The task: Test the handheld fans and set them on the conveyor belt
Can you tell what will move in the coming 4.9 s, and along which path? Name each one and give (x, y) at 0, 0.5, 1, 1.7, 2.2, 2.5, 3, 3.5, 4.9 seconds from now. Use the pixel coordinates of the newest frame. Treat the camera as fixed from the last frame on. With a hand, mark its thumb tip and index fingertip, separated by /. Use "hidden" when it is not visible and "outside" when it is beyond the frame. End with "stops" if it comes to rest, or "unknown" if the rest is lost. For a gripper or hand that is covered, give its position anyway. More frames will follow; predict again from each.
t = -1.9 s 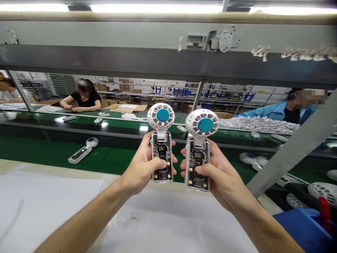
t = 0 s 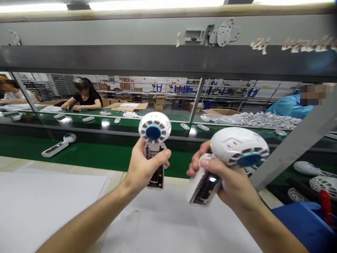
white handheld fan: hidden (155, 145) (155, 144) (149, 150) (141, 155) stops
white handheld fan: (224, 165) (227, 153) (229, 146) (174, 156) stops
white handheld fan: hidden (152, 155) (152, 155) (152, 155) (124, 148) (137, 133) (161, 136) stops
white handheld fan: hidden (214, 159) (214, 159) (214, 159) (188, 160) (185, 147) (196, 138) (198, 144) (195, 146)

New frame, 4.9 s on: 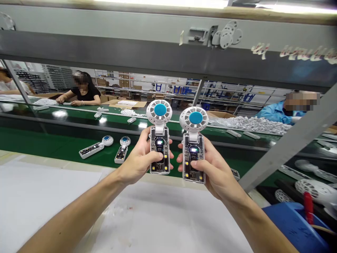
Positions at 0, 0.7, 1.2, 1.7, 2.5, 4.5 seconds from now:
white handheld fan: (160, 136) (146, 143) (140, 138) (136, 135) (51, 140) (51, 140)
white handheld fan: (194, 144) hidden (227, 152) (224, 143) (195, 154) (155, 163)
white handheld fan: (204, 160) (204, 160) (204, 160) (157, 153) (113, 147) (153, 113)
left hand: (168, 153)/(160, 129) (160, 140)/(150, 133) unknown
right hand: (189, 158)/(189, 133) (228, 153)/(218, 155) unknown

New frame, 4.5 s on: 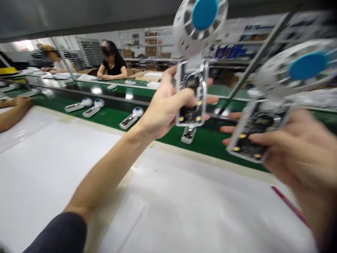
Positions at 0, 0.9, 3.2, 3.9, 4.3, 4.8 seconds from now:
white handheld fan: (195, 67) (227, 76) hidden (165, 116) (157, 116) (140, 107)
white handheld fan: hidden (311, 95) outside (268, 133) (256, 138) (275, 125)
white handheld fan: (176, 119) (176, 119) (176, 119) (176, 119) (176, 119) (166, 117)
white handheld fan: hidden (216, 130) (216, 130) (216, 130) (216, 130) (197, 129)
left hand: (193, 97)/(194, 68) (211, 128)/(197, 91) (182, 100)/(172, 100) (165, 123)/(162, 121) (155, 120)/(153, 120) (168, 123)/(162, 119)

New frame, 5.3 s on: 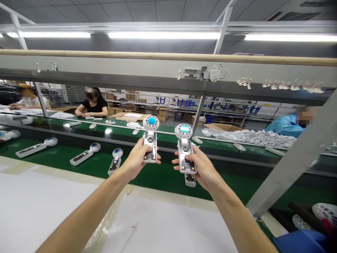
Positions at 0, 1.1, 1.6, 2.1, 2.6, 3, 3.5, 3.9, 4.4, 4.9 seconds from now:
white handheld fan: (151, 138) (156, 146) (153, 145) (154, 146) (154, 148) (151, 159) (122, 149) (139, 158) (153, 165) (145, 164)
white handheld fan: (185, 148) (184, 152) (186, 153) (185, 153) (187, 153) (203, 175) (209, 164) (211, 159) (197, 172) (187, 170)
left hand: (152, 148)/(153, 142) (162, 165)/(156, 136) (161, 167)/(155, 136) (163, 162)/(156, 137) (164, 165)/(157, 138) (166, 160)/(160, 151) (140, 142)/(133, 144) unknown
right hand: (184, 155)/(182, 145) (184, 166)/(189, 139) (186, 169)/(190, 138) (185, 166)/(188, 139) (187, 167)/(190, 139) (195, 165)/(191, 155) unknown

